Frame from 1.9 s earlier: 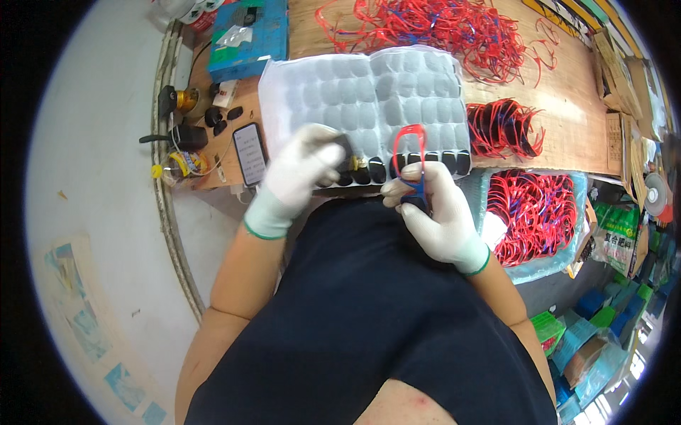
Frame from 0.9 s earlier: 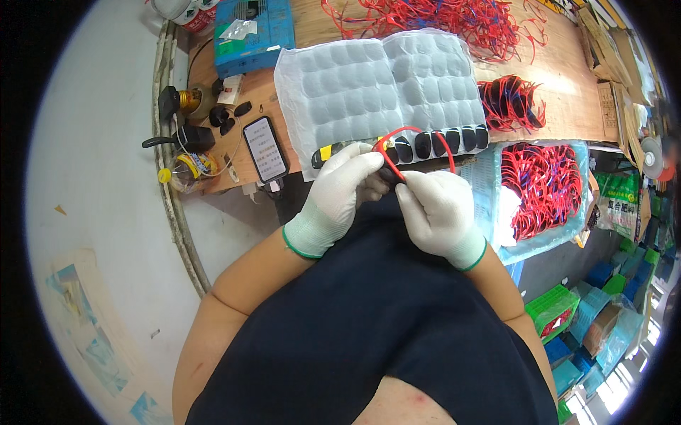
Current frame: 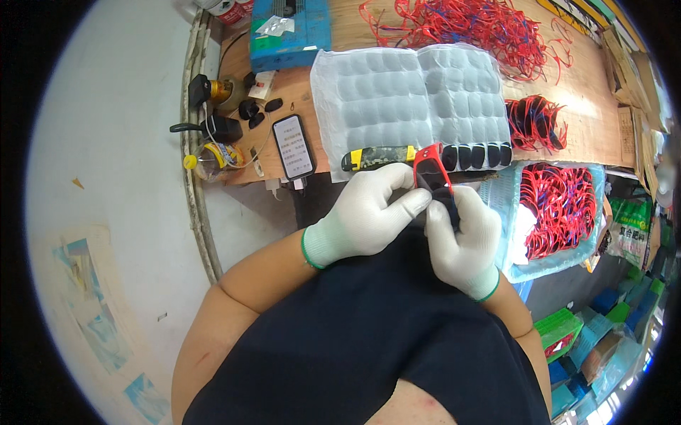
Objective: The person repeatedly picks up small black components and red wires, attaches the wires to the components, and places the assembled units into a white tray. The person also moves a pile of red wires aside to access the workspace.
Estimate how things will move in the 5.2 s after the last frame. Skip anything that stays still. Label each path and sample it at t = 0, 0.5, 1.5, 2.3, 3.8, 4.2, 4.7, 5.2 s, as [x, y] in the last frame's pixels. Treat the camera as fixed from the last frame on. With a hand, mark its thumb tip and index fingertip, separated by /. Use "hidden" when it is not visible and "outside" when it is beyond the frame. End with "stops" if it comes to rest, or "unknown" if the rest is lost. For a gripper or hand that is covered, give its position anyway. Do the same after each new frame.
red and blue sunglasses frame: [439, 185] [459, 164] [552, 130] hidden hidden hidden hidden hidden
red and blue sunglasses frame: hidden hidden hidden hidden [361, 42] outside outside [400, 180]
yellow camouflage utility knife: [381, 157] [381, 157] [381, 157] [379, 158] [379, 135] stops
dark sunglass lens: [430, 176] [455, 167] hidden hidden hidden hidden hidden hidden
left hand: [421, 196]/[421, 196] [446, 171]/[464, 159] [460, 153]/[459, 148] [268, 186]/[272, 178] [356, 34]/[353, 38] outside [395, 8]/outside [393, 206]/[402, 197]
right hand: [432, 205]/[435, 194] [461, 194]/[463, 186] [554, 124]/[555, 126] [402, 163]/[402, 152] [533, 161]/[535, 152] [528, 153]/[530, 144] [485, 164]/[490, 154] [457, 167]/[461, 155]

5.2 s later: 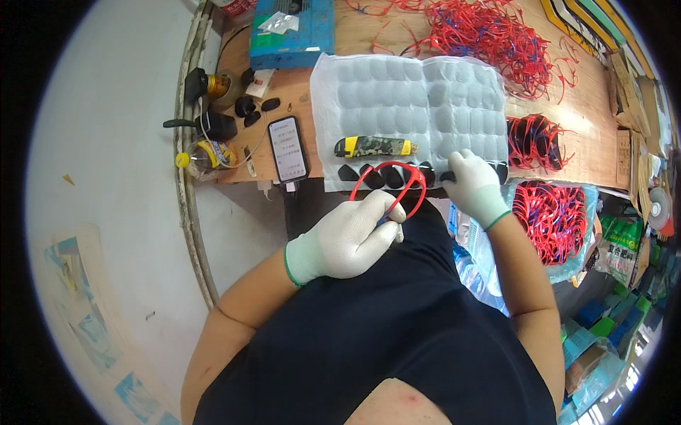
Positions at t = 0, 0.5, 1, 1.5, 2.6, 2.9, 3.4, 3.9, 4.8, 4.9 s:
red and blue sunglasses frame: [394, 200] [405, 182] [469, 186] [512, 189] [444, 202] [451, 209] [505, 183] [507, 176] [448, 187] [446, 186]
dark sunglass lens: [448, 177] [417, 218] [486, 196] [527, 196] [454, 215] [458, 224] [508, 204] [510, 201] hidden hidden
dark sunglass lens: [427, 173] [427, 173] [427, 173] [427, 173] [427, 173] [427, 173] [424, 177] [424, 169] [424, 197] [423, 194]
left hand: [385, 225]/[394, 217] [408, 199]/[415, 191] [469, 213]/[468, 209] [507, 211]/[508, 211] [441, 229]/[453, 206] [437, 242]/[448, 223] [417, 187]/[417, 166] [418, 177]/[417, 155] [430, 205]/[439, 184] [421, 199]/[426, 176]
right hand: [451, 183]/[455, 171] [419, 226]/[417, 184] [490, 194]/[487, 174] [535, 187]/[508, 194] [452, 215]/[436, 219] [452, 234]/[467, 196] [500, 219]/[508, 168] [499, 218]/[508, 166] [440, 209]/[432, 196] [439, 205]/[432, 194]

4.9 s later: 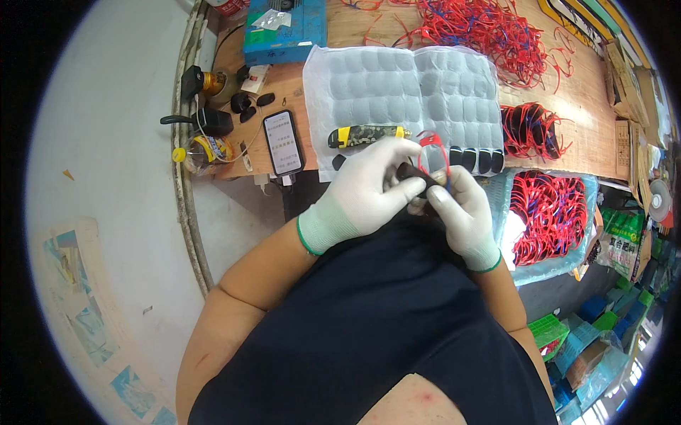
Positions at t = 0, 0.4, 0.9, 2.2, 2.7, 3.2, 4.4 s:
red and blue sunglasses frame: [438, 170] [401, 181] [423, 188] [453, 108] [518, 124] [544, 137] hidden
red and blue sunglasses frame: hidden hidden hidden hidden hidden [309, 9] [394, 155]
dark sunglass lens: [415, 177] [396, 185] [413, 191] [451, 107] hidden hidden hidden
dark sunglass lens: [456, 157] [456, 157] [456, 157] [456, 157] [456, 157] [456, 157] [461, 177]
left hand: [413, 183]/[418, 160] [385, 165]/[400, 175] [404, 163]/[413, 176] [449, 105]/[443, 112] [511, 107]/[511, 103] [320, 4]/[315, 9] [394, 182]/[402, 157]
right hand: [432, 189]/[425, 179] [407, 207]/[394, 204] [419, 207]/[418, 197] [449, 131]/[465, 139] [516, 131]/[525, 126] [549, 131]/[548, 136] [477, 183]/[481, 157]

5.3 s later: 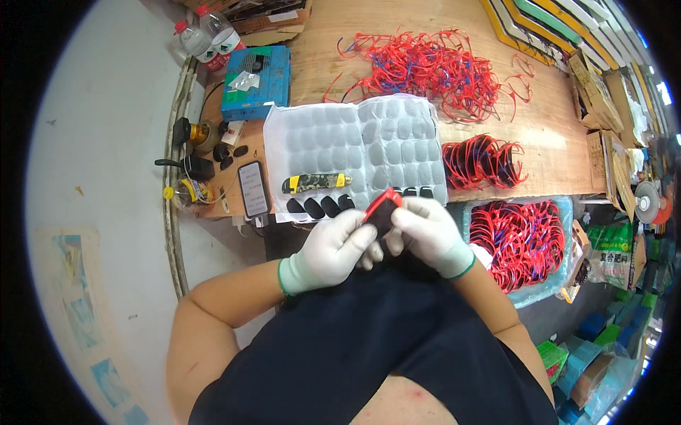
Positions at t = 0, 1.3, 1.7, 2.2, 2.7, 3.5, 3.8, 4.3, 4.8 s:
red and blue sunglasses frame: [379, 210] [350, 214] [359, 236] [403, 212] [409, 211] [327, 225] [313, 229] [329, 213] [330, 195]
dark sunglass lens: [383, 216] [373, 221] [379, 250] [409, 231] [410, 241] hidden hidden hidden hidden
dark sunglass lens: [346, 203] [346, 203] [346, 203] [347, 207] [343, 229] [324, 230] [311, 235] [320, 218] [324, 198]
left hand: [369, 227]/[379, 231] [347, 236]/[358, 212] [352, 261]/[367, 242] [352, 214]/[339, 195] [337, 218]/[331, 205] [309, 217]/[323, 217] [296, 225]/[309, 223] [306, 198]/[324, 207] [319, 210]/[329, 207]
right hand: [395, 211]/[386, 225] [360, 222]/[352, 230] [371, 249]/[383, 217] [420, 233]/[414, 229] [406, 250]/[400, 193] [340, 245]/[329, 246] [331, 243]/[319, 248] [331, 231]/[339, 235] [334, 223]/[336, 216]

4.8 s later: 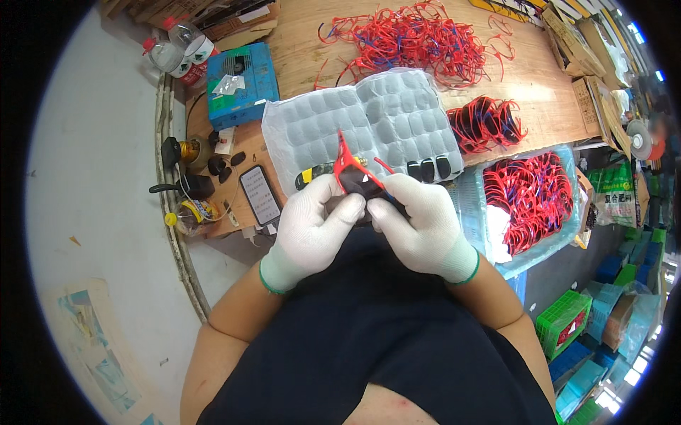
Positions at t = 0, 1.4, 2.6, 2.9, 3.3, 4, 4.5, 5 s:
red and blue sunglasses frame: [364, 178] [505, 125] hidden hidden hidden hidden hidden hidden
red and blue sunglasses frame: hidden [337, 46] [349, 212] [352, 206] [401, 186] [428, 179] [383, 227] [378, 226]
dark sunglass lens: [444, 167] [444, 167] [445, 162] [416, 182] [419, 194] [443, 186] [390, 228] [376, 229]
left hand: [356, 197]/[363, 192] [344, 37]/[338, 46] [351, 233]/[364, 205] [347, 224]/[356, 217] [398, 208]/[406, 203] [419, 203]/[423, 200] [380, 246]/[383, 245] [370, 250]/[377, 226]
right hand: [375, 207]/[376, 199] [506, 123]/[506, 128] [447, 162]/[454, 159] [419, 188]/[420, 166] [425, 196]/[419, 177] [454, 179]/[443, 197] [403, 217]/[389, 232] [382, 249]/[378, 245]

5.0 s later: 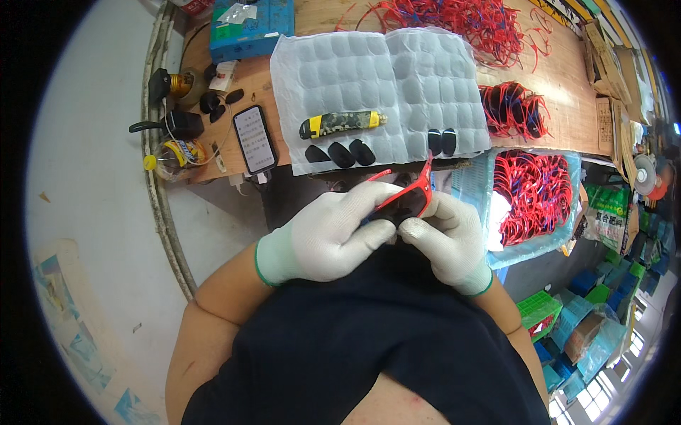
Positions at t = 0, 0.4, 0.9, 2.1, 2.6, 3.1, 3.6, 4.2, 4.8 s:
red and blue sunglasses frame: [402, 200] [440, 205] [442, 181] [410, 187] [404, 184] [391, 156] [400, 156] [503, 120] [530, 116]
dark sunglass lens: [406, 206] [437, 215] [437, 206] hidden hidden hidden hidden hidden hidden
dark sunglass lens: [362, 152] [362, 152] [353, 153] [408, 192] [391, 186] [383, 156] [393, 156] [506, 118] hidden
left hand: [389, 228]/[401, 199] [423, 235]/[443, 208] [360, 160]/[335, 139] [394, 172]/[410, 187] [372, 162]/[381, 172] [379, 174]/[382, 169] [383, 170]/[393, 163] [499, 123]/[495, 124] [374, 15]/[375, 14]
right hand: [402, 228]/[397, 222] [440, 230]/[433, 197] [471, 220]/[464, 209] [422, 217]/[400, 208] [400, 206]/[399, 195] [389, 188]/[388, 174] [396, 191]/[400, 172] [498, 139]/[510, 144] [533, 112]/[531, 113]

